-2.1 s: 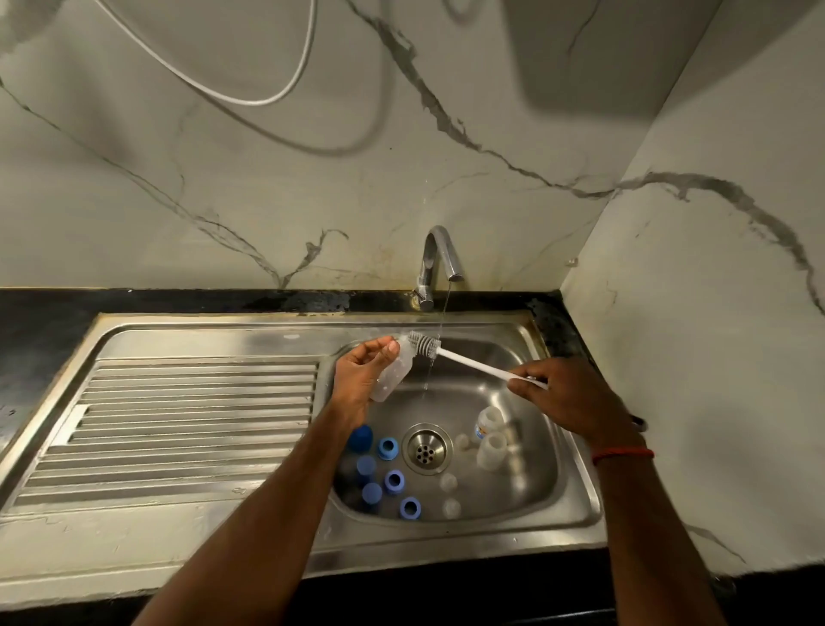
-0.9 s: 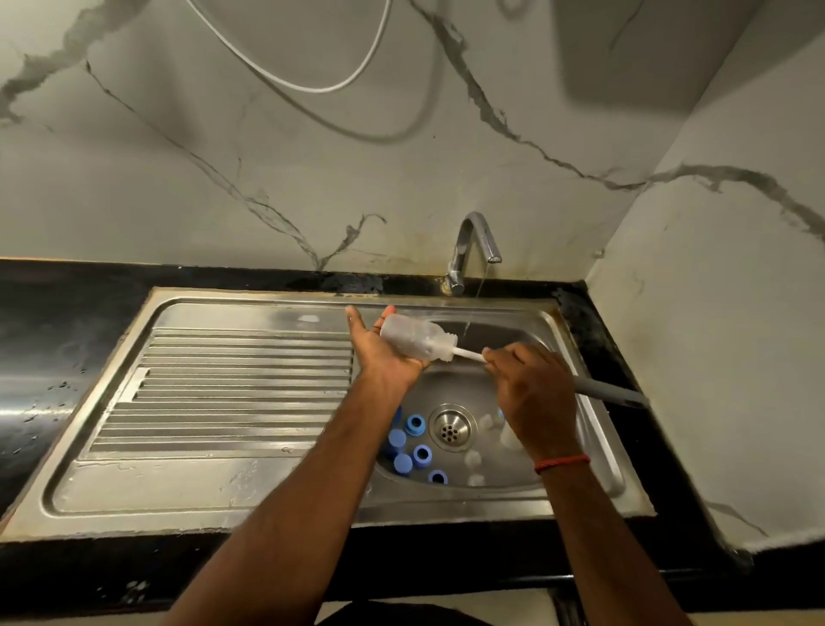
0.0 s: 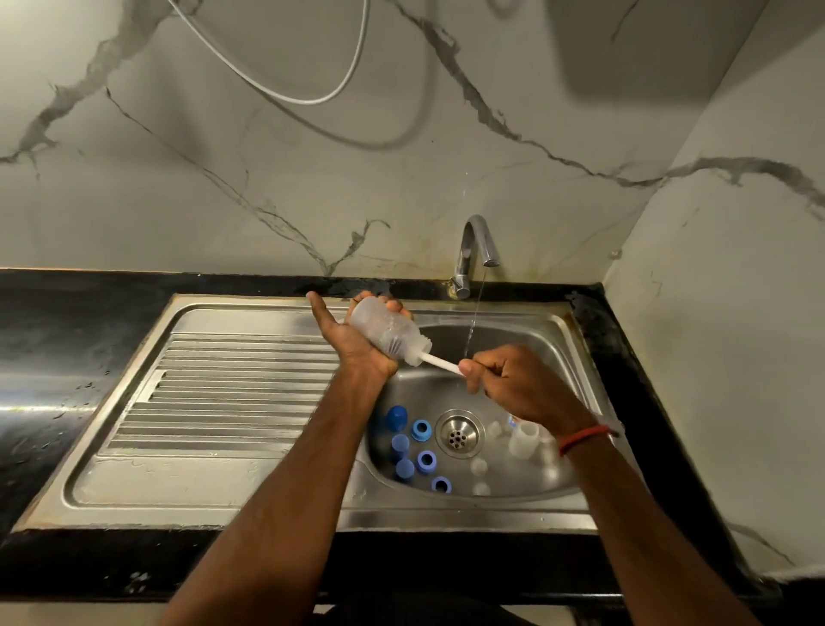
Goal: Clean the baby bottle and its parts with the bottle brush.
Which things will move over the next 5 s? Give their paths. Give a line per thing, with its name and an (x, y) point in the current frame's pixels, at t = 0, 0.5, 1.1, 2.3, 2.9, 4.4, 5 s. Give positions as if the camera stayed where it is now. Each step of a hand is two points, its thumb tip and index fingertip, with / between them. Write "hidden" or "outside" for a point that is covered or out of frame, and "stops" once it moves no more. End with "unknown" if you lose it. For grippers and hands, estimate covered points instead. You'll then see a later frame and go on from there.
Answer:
clear plastic baby bottle: (388, 330) (428, 320) (406, 312) (392, 322) (395, 322) (388, 312) (384, 331)
white and grey bottle brush: (464, 372) (504, 354) (471, 357) (466, 370) (471, 372) (466, 351) (461, 366)
left hand: (323, 286)/(373, 304) (363, 302)/(410, 301) (354, 273)/(410, 285) (357, 288)/(402, 298) (346, 291)/(404, 295) (346, 287)/(402, 291) (351, 303)/(384, 308)
right hand: (461, 360)/(477, 389) (480, 344)/(486, 344) (459, 351)/(463, 358) (462, 365)/(467, 375) (449, 365)/(456, 370) (456, 347)/(462, 349) (449, 360)/(454, 367)

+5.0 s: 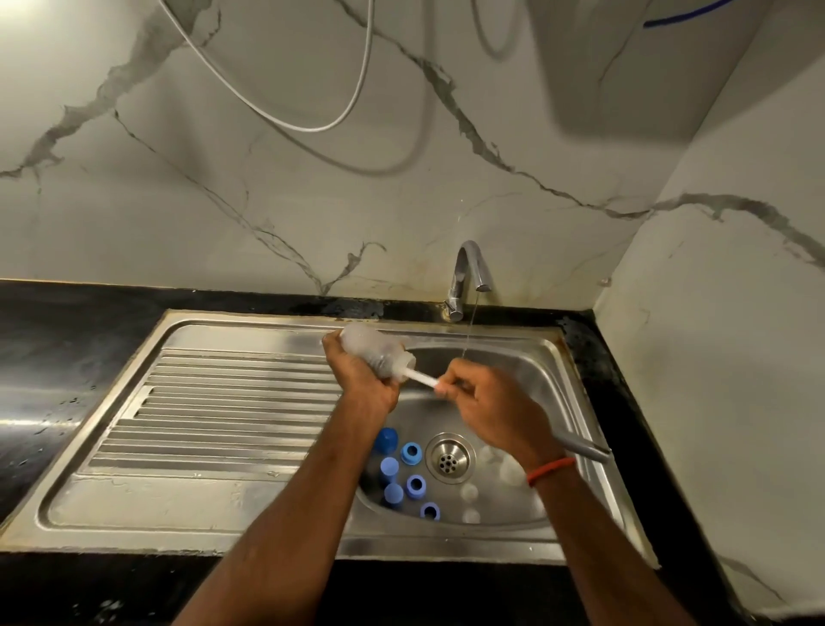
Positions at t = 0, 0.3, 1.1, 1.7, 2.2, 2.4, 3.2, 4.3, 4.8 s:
clear plastic baby bottle: (375, 351) (374, 354) (378, 336) (379, 326) (375, 310) (389, 315) (424, 339) (391, 346) (399, 352)
white and grey bottle brush: (451, 388) (450, 399) (473, 385) (468, 374) (508, 352) (511, 352) (470, 350) (481, 388) (477, 378)
left hand: (343, 322)/(376, 329) (345, 325)/(373, 328) (342, 308)/(374, 316) (341, 299)/(371, 311) (351, 293)/(364, 311) (380, 306)/(379, 315) (410, 315)/(414, 322) (371, 335)/(379, 351) (378, 334)/(390, 355)
right hand: (439, 382)/(443, 389) (434, 392)/(440, 399) (459, 377)/(466, 385) (453, 374)/(458, 377) (515, 368)/(504, 351) (514, 359)/(504, 339) (471, 355)/(467, 348) (482, 397)/(476, 378) (477, 386)/(470, 366)

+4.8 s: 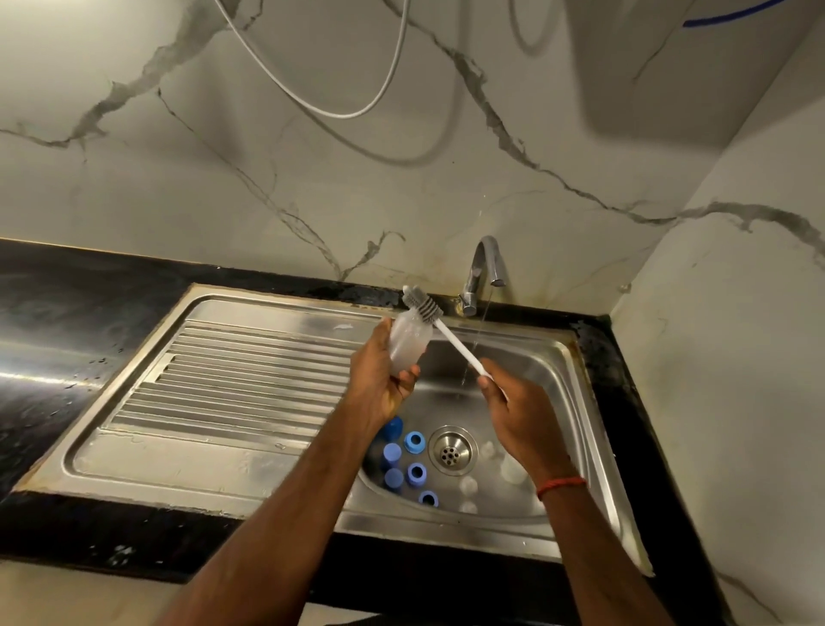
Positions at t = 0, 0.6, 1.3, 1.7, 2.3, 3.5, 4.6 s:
clear plastic baby bottle: (410, 339) (419, 366) (405, 344) (411, 359) (421, 372) (425, 365) (406, 355)
white and grey bottle brush: (483, 372) (487, 378) (504, 390) (486, 371) (488, 375) (479, 359) (510, 381)
left hand: (390, 321)/(401, 342) (422, 337)/(424, 344) (390, 321)/(400, 331) (423, 328)/(413, 325) (411, 335)/(427, 337) (425, 329)/(435, 336) (402, 324)/(417, 326)
right hand: (483, 379)/(478, 359) (490, 384)/(486, 376) (509, 397)/(502, 390) (491, 377)/(485, 363) (494, 381)/(484, 370) (489, 364)/(482, 351) (513, 388)/(504, 390)

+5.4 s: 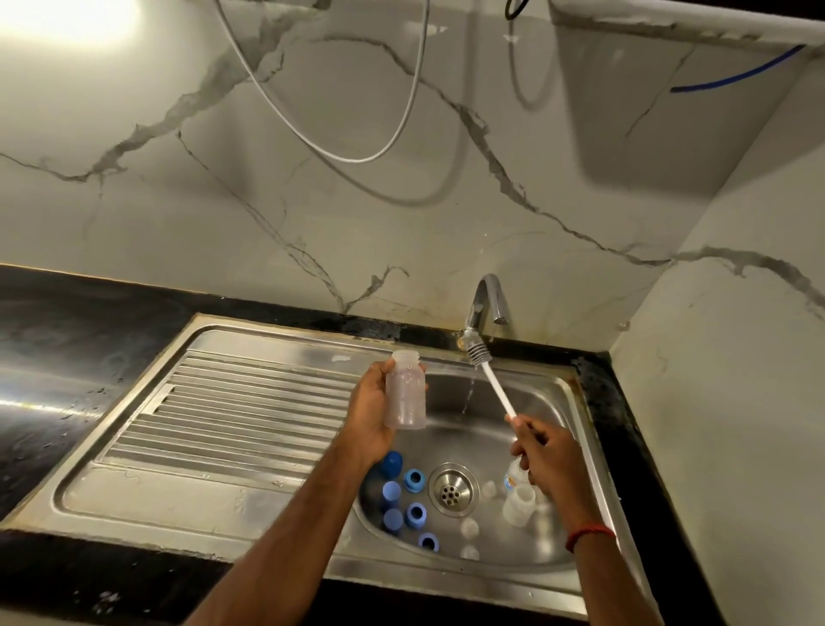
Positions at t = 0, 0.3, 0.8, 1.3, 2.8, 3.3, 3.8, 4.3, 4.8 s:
clear plastic baby bottle: (406, 391) (414, 394) (400, 380) (391, 378) (414, 386) (433, 389) (431, 385) (438, 379) (426, 376)
white and grey bottle brush: (509, 409) (474, 421) (476, 422) (472, 438) (492, 429) (500, 420) (506, 427) (512, 408) (490, 432)
left hand: (394, 363)/(411, 366) (404, 356)/(414, 364) (381, 349)/(396, 356) (378, 336)/(398, 344) (391, 346)/(414, 357) (425, 348)/(436, 362) (406, 346)/(436, 355) (428, 338)/(445, 353) (417, 348)/(434, 359)
right hand: (516, 420)/(507, 421) (468, 424)/(460, 416) (476, 431)/(466, 421) (474, 445)/(462, 440) (495, 435)/(483, 423) (505, 423)/(494, 415) (513, 432)/(500, 422) (516, 416)/(504, 411) (492, 443)/(482, 426)

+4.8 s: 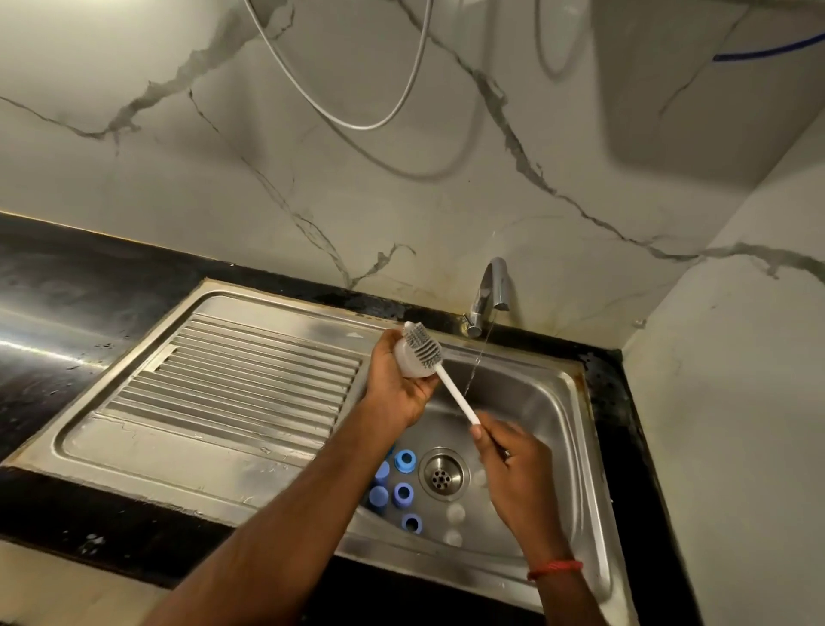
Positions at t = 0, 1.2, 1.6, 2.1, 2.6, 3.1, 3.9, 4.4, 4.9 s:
clear plastic baby bottle: (414, 356) (405, 360) (392, 359) (390, 362) (386, 362) (405, 375) (476, 422) (494, 479) (495, 520)
white and grey bottle brush: (473, 418) (459, 421) (460, 428) (471, 425) (518, 418) (510, 430) (579, 443) (587, 467) (586, 461)
left hand: (406, 327)/(425, 339) (392, 341)/(408, 349) (382, 334)/(394, 344) (379, 337)/(387, 347) (395, 335)/(383, 328) (423, 370)/(421, 332) (497, 438)/(482, 395) (514, 511)/(500, 467) (497, 547)/(503, 502)
right hand: (474, 430)/(466, 411) (461, 432)/(458, 415) (464, 438)/(461, 423) (473, 435)/(469, 423) (519, 426)/(511, 428) (508, 434)/(505, 419) (573, 463)/(579, 429) (578, 465)/(576, 443) (579, 462)/(573, 447)

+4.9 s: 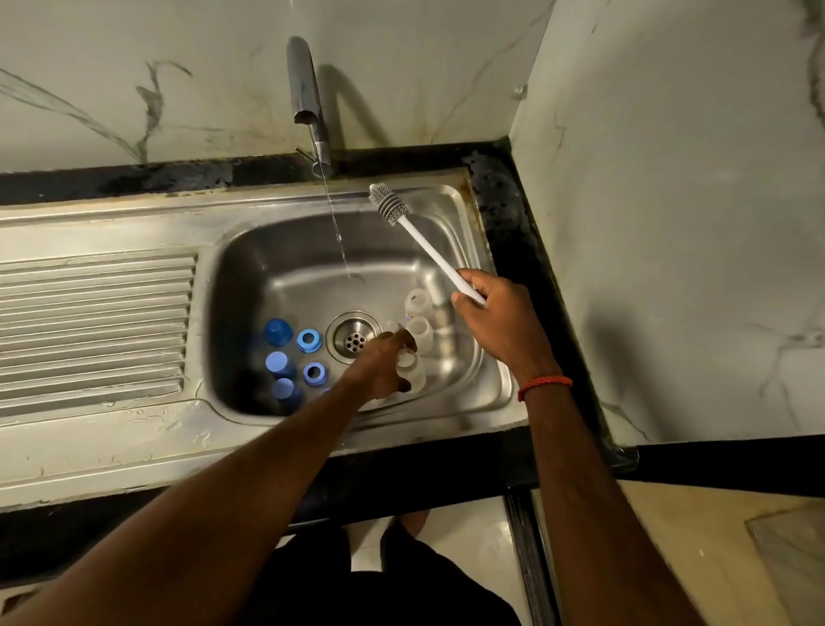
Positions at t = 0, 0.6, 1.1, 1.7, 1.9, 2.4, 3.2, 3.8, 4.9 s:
clear plastic baby bottle: (409, 367) (423, 370) stops
white and grey bottle brush: (467, 288) (472, 302) (473, 308) (463, 306) (449, 302) (397, 251) (335, 271) (302, 283) (252, 307)
clear silicone bottle nipple: hidden hidden hidden hidden (372, 394) (338, 311) (204, 250) (162, 267) (101, 264)
left hand: (410, 393)/(410, 349) (417, 398)/(422, 355) (404, 392)/(413, 352) (381, 402)/(383, 381) (372, 389)/(373, 377) (328, 315)/(333, 308) (195, 241)/(225, 247) (156, 239)/(176, 241) (87, 230)/(117, 244)
right hand: (458, 292)/(451, 277) (466, 309)/(458, 295) (467, 314)/(460, 303) (455, 312)/(447, 300) (441, 309)/(435, 296) (396, 257)/(389, 251) (334, 281)/(329, 263) (306, 297)/(296, 270) (242, 309)/(264, 306)

